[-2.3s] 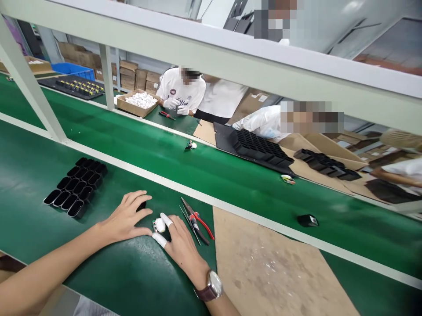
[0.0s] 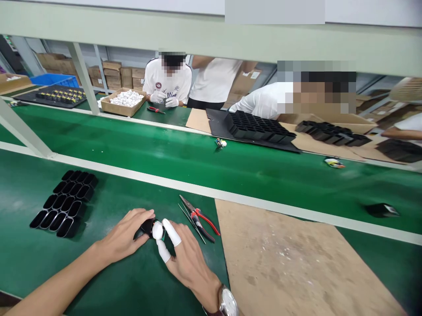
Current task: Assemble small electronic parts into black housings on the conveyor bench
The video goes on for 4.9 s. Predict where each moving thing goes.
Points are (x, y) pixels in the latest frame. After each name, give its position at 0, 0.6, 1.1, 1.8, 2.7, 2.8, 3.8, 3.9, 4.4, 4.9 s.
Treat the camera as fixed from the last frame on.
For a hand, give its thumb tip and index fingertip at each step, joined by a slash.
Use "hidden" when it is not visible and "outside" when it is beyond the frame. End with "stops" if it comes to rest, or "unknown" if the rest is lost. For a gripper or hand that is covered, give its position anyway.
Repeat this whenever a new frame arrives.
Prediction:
metal tweezers: (193, 223) (193, 223) (193, 223) (193, 223) (175, 220) (172, 220) hidden hidden (172, 220) (170, 220)
left hand: (144, 231)/(153, 213) (147, 231)/(155, 213) (147, 232)/(157, 213) (149, 240)/(156, 212) (151, 237)/(156, 230) (150, 236)/(154, 222) (150, 236)/(154, 216) (150, 236)/(153, 216) (148, 234)/(152, 213) (146, 236)/(152, 216)
right hand: (164, 239)/(164, 219) (166, 239)/(166, 217) (166, 240)/(164, 217) (160, 242)/(154, 231) (182, 224)/(176, 223) (178, 226)/(172, 219) (175, 240)/(163, 236) (175, 240)/(163, 234) (183, 229)/(173, 222) (183, 231)/(172, 222)

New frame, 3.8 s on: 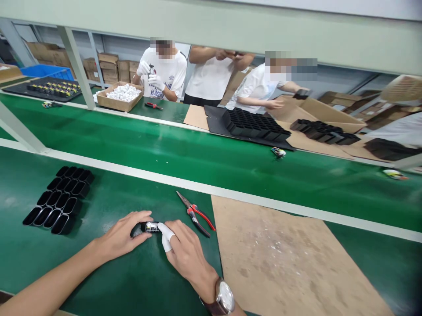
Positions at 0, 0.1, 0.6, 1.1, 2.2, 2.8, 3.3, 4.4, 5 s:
black plastic housing: (142, 228) (142, 228) (144, 225) (139, 224) (124, 229) (121, 228) (123, 224) (121, 225) (124, 226)
white-capped electronic module: (152, 227) (151, 227) (148, 224) (142, 223) (125, 228) (123, 225) (128, 222) (126, 222) (131, 224)
right hand: (171, 235)/(159, 232) (171, 235)/(160, 229) (180, 225)/(169, 218) (180, 227)/(169, 218) (166, 240)/(146, 224) (163, 238)/(142, 221) (165, 235)/(146, 221) (165, 237)/(142, 220) (167, 236)/(149, 221)

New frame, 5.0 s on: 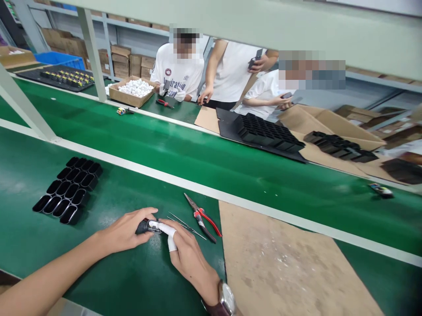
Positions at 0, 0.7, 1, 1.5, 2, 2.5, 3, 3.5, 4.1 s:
black plastic housing: (144, 226) (174, 236) (160, 212) (160, 210) (172, 194) (164, 157) (262, 179) stops
white-capped electronic module: (153, 226) (179, 236) (178, 221) (176, 204) (174, 191) (165, 154) (267, 176) stops
metal tweezers: (187, 226) (193, 223) (192, 223) (193, 223) (196, 226) (198, 228) (196, 228) (187, 235) (181, 229)
left hand: (150, 232)/(158, 212) (154, 231)/(155, 232) (144, 198)/(141, 199) (142, 196)/(139, 195) (157, 189)/(155, 177) (162, 159)/(154, 150) (174, 217)/(177, 213) (168, 221)/(166, 222) (162, 223)/(163, 222)
right hand: (175, 238)/(158, 221) (188, 225)/(180, 215) (185, 222)/(180, 213) (186, 222)/(181, 216) (187, 226)/(183, 220) (187, 226)/(184, 224) (187, 227)/(181, 225) (180, 232)/(174, 230) (181, 231)/(173, 229)

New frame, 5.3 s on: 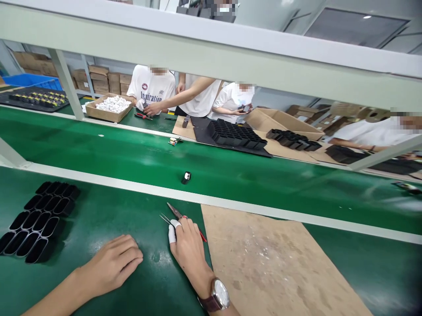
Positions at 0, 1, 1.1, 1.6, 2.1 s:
metal tweezers: (169, 222) (174, 219) (175, 218) (173, 219) (176, 229)
left hand: (138, 257)/(143, 261) (137, 253)/(141, 257) (137, 253)/(141, 257) (134, 247)/(139, 250) (108, 214)/(106, 200)
right hand: (177, 227)/(173, 225) (181, 227)/(177, 228) (181, 227)/(176, 228) (179, 228)/(172, 223) (165, 259)/(147, 254)

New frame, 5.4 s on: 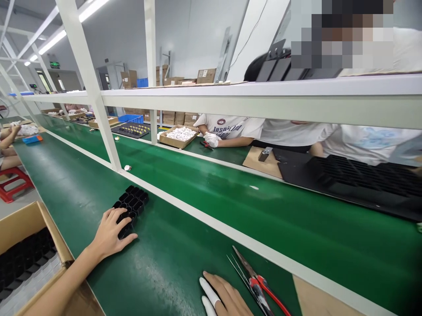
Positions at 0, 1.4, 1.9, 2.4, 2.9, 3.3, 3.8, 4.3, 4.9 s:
cluster of black housings: (129, 209) (144, 206) stops
black plastic housing: hidden (105, 224) (115, 222) (124, 220) (133, 223) (134, 225) hidden hidden (138, 221)
left hand: (134, 232)/(132, 220) (166, 220)/(165, 218) unknown

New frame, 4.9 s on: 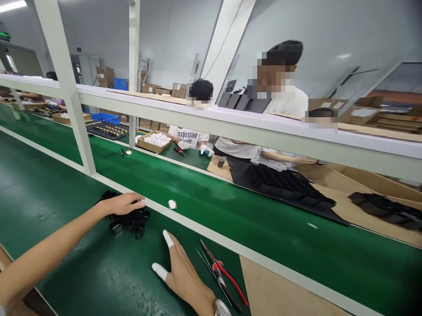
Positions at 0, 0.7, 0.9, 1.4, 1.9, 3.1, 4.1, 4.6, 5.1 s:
black plastic housing: (116, 227) (115, 231) (118, 233) (117, 233) (136, 245) hidden hidden hidden (159, 244)
white-capped electronic module: (172, 204) (172, 204) (172, 204) (172, 204) (172, 204) (172, 204) (172, 204) (192, 231) (216, 263)
left hand: (145, 204)/(147, 200) (111, 236)/(109, 240) (113, 240)/(113, 243) (113, 244)/(113, 248) (132, 251)/(130, 255) (123, 230)/(128, 223) unknown
right hand: (160, 264)/(166, 232) (137, 207)/(138, 199) (136, 207)/(137, 199) (150, 205)/(150, 199) (200, 218)/(204, 208) (144, 241)/(139, 228) (148, 242)/(148, 222) (267, 245)/(277, 238) (206, 269)/(201, 246)

